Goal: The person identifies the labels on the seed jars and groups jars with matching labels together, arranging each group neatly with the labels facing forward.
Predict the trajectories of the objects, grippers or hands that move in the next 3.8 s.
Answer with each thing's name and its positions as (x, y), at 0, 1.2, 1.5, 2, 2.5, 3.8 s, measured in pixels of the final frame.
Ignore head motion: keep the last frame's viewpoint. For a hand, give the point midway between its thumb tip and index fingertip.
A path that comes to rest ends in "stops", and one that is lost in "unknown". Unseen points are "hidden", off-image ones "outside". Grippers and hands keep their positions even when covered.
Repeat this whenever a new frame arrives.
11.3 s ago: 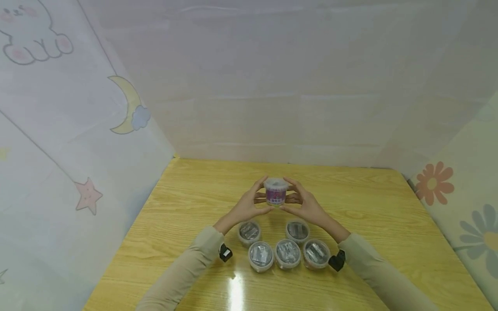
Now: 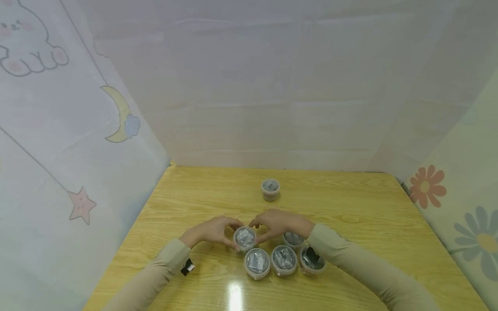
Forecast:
seed jar with teal label: (245, 239) (254, 228) (257, 224) (263, 219) (268, 214) (272, 205)
left hand: (247, 241) (257, 230) (260, 226) (267, 221) (271, 213) (276, 205)
right hand: (256, 238) (264, 227) (266, 224) (270, 221) (275, 214) (281, 204)

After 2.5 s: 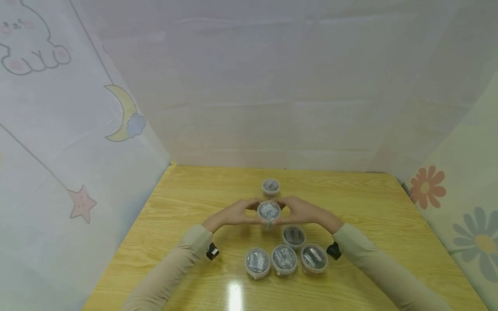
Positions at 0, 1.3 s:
right hand: (275, 214) (281, 204)

